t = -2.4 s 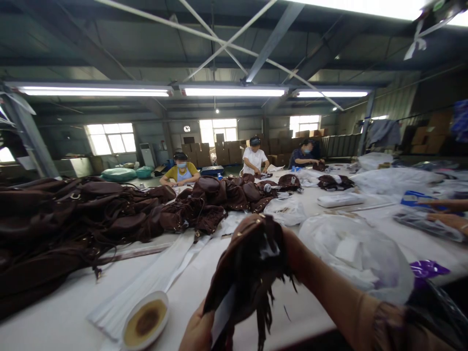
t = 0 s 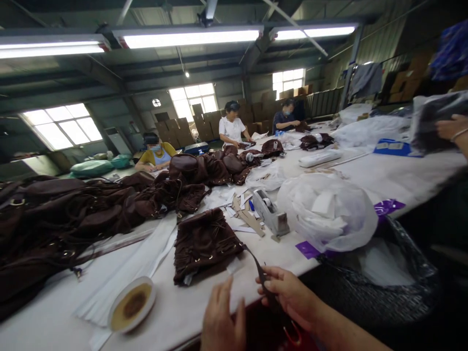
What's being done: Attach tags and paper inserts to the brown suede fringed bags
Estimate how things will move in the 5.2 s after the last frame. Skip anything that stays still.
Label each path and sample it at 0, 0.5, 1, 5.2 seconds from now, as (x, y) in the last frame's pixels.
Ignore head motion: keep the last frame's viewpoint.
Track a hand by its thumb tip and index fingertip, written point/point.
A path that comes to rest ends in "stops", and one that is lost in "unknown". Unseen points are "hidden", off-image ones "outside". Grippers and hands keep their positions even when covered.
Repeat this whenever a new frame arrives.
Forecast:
left hand: (239, 297)/(233, 275) (259, 327)/(258, 319) (236, 310)/(240, 332) unknown
right hand: (264, 287)/(258, 274) (259, 309)/(240, 291) (252, 316)/(243, 305) (250, 279)/(249, 281)

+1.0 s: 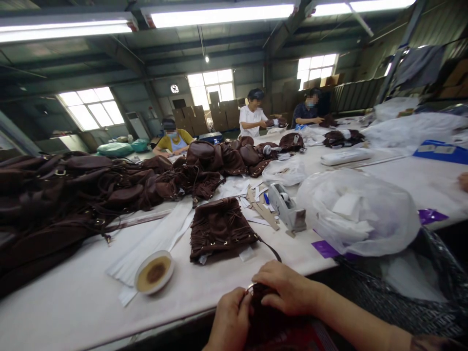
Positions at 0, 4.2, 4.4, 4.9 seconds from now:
right hand: (266, 300)/(256, 288) (263, 267)/(262, 269) stops

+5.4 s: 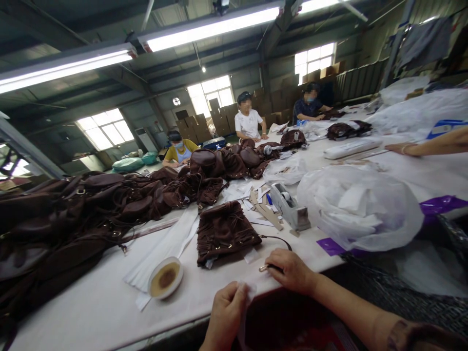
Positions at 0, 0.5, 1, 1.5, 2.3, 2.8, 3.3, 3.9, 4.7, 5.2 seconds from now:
translucent white wrapping strip: (244, 308) (244, 303) (253, 297) (254, 292) (257, 284) (260, 277) (256, 280) (252, 311) (278, 307) (272, 299)
left hand: (245, 283)/(243, 304) (249, 282)/(251, 286) (257, 284)/(262, 281) (257, 281)/(262, 278) (258, 280)/(257, 294) unknown
right hand: (269, 268)/(269, 271) (265, 268)/(262, 271) (264, 270)/(269, 276) (265, 276)/(270, 279) (270, 275)/(272, 275) (266, 278)/(269, 275) (271, 275)/(270, 272) (275, 261)/(275, 267) (285, 281)/(281, 288) (277, 267)/(277, 275)

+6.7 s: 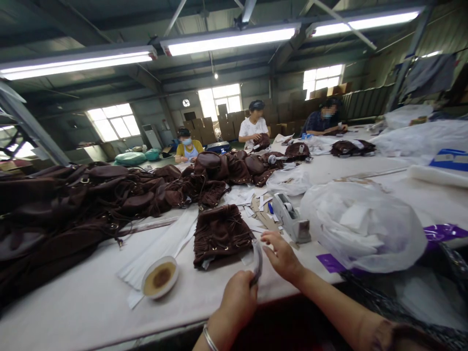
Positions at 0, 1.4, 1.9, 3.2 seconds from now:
translucent white wrapping strip: (257, 261) (245, 288) (237, 287) (245, 278)
left hand: (256, 284)/(261, 285) (228, 295)/(238, 291) (231, 288)/(232, 287) (240, 279)/(241, 281)
right hand: (264, 249)/(260, 242) (259, 280)/(252, 282) (241, 281)/(244, 284) (257, 288)/(255, 288)

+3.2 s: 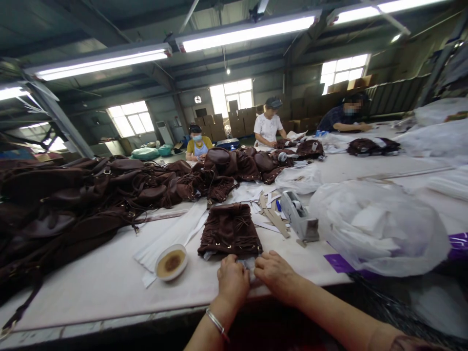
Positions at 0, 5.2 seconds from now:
left hand: (245, 270)/(245, 273) (246, 284)/(248, 279)
right hand: (261, 280)/(259, 280) (289, 240)/(284, 244)

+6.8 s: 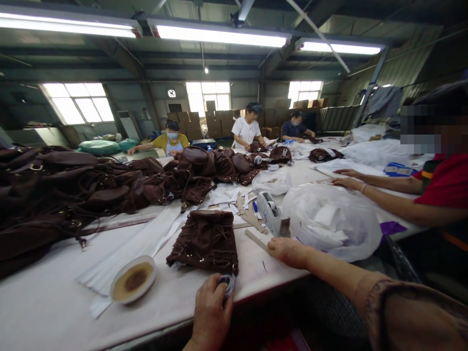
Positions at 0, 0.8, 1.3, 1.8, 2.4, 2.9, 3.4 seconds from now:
right hand: (276, 254)/(275, 259) (270, 253)/(279, 258) (265, 241)/(260, 239) (255, 232)/(250, 231) stops

